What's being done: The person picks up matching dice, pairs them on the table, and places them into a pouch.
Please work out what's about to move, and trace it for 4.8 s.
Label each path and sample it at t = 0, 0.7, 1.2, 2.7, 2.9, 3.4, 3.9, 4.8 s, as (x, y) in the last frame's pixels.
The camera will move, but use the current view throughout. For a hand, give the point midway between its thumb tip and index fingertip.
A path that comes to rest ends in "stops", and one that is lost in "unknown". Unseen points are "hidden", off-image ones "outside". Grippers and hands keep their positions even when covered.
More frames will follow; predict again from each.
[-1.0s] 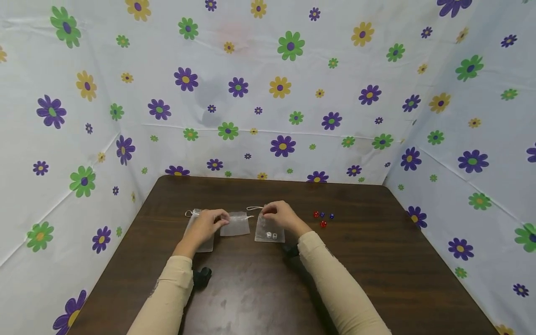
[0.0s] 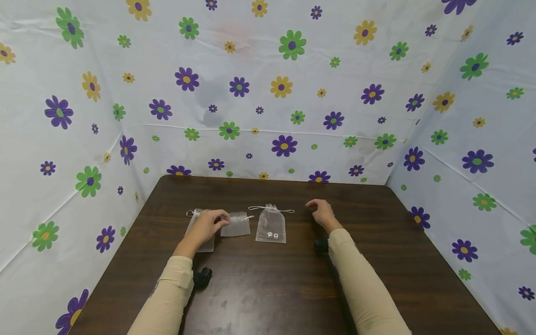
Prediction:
red die: (304, 214) (304, 214) (304, 214) (304, 214) (304, 214) (304, 214) (304, 214) (292, 206)
right hand: (312, 212) (312, 213) (294, 212) (320, 224) (321, 225) (311, 217) (302, 214) (297, 213)

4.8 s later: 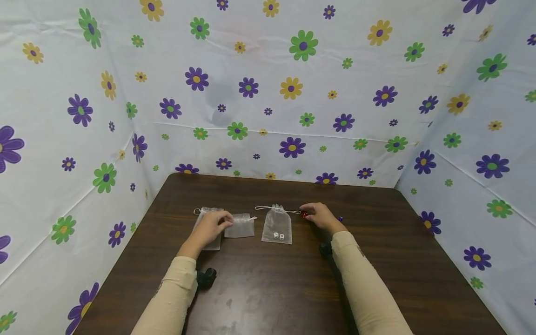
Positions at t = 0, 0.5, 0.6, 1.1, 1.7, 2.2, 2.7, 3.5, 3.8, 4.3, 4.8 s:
right hand: (304, 214) (303, 216) (304, 216) (304, 216) (302, 215) (300, 214) (300, 215) (300, 215) (300, 214) (298, 212) (288, 206)

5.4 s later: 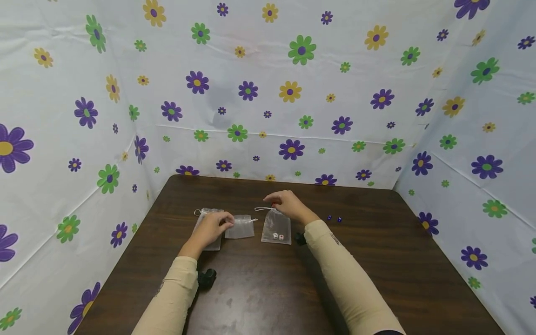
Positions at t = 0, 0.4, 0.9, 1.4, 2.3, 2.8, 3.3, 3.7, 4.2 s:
right hand: (268, 204) (256, 204) (244, 205) (238, 210) (246, 206) (276, 204) (299, 213) stops

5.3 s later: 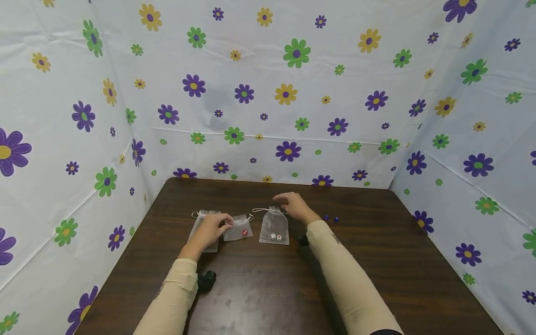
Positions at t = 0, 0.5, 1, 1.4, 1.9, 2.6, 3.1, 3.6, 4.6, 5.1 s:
red die: (245, 233) (245, 233) (245, 233) (245, 233) (244, 232) (244, 232) (243, 230) (245, 231) (242, 247) (244, 247)
red die: hidden hidden hidden hidden (240, 231) (240, 231) (238, 231) (239, 231) (237, 247) (239, 247)
left hand: (232, 228) (232, 228) (232, 228) (233, 228) (231, 228) (231, 227) (227, 222) (226, 214) (225, 208) (223, 213)
right hand: (277, 204) (253, 203) (234, 207) (229, 209) (229, 210) (242, 223) (244, 216) (245, 210) (251, 208) (255, 210)

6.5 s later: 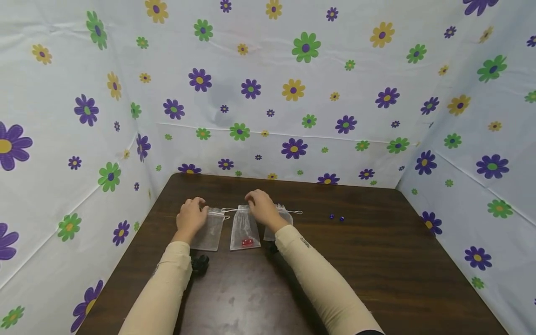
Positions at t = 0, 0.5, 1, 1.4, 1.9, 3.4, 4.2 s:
sheer white drawstring pouch: (209, 230) (206, 229) (206, 229) (210, 214) (205, 218) (209, 225) (208, 226)
left hand: (203, 206) (195, 218) (197, 224) (199, 209) (195, 216) (198, 220) (199, 225)
right hand: (245, 202) (218, 227) (219, 233) (216, 218) (217, 220) (219, 236) (219, 237)

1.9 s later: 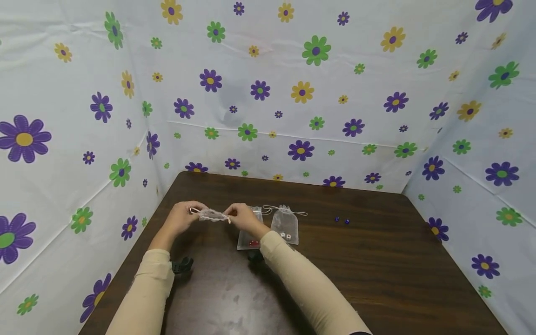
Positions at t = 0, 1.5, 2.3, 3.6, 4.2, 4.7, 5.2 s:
left hand: (202, 214) (205, 218) (206, 223) stops
right hand: (224, 219) (225, 235) (225, 236) (279, 204) (327, 212) (331, 215) (334, 218)

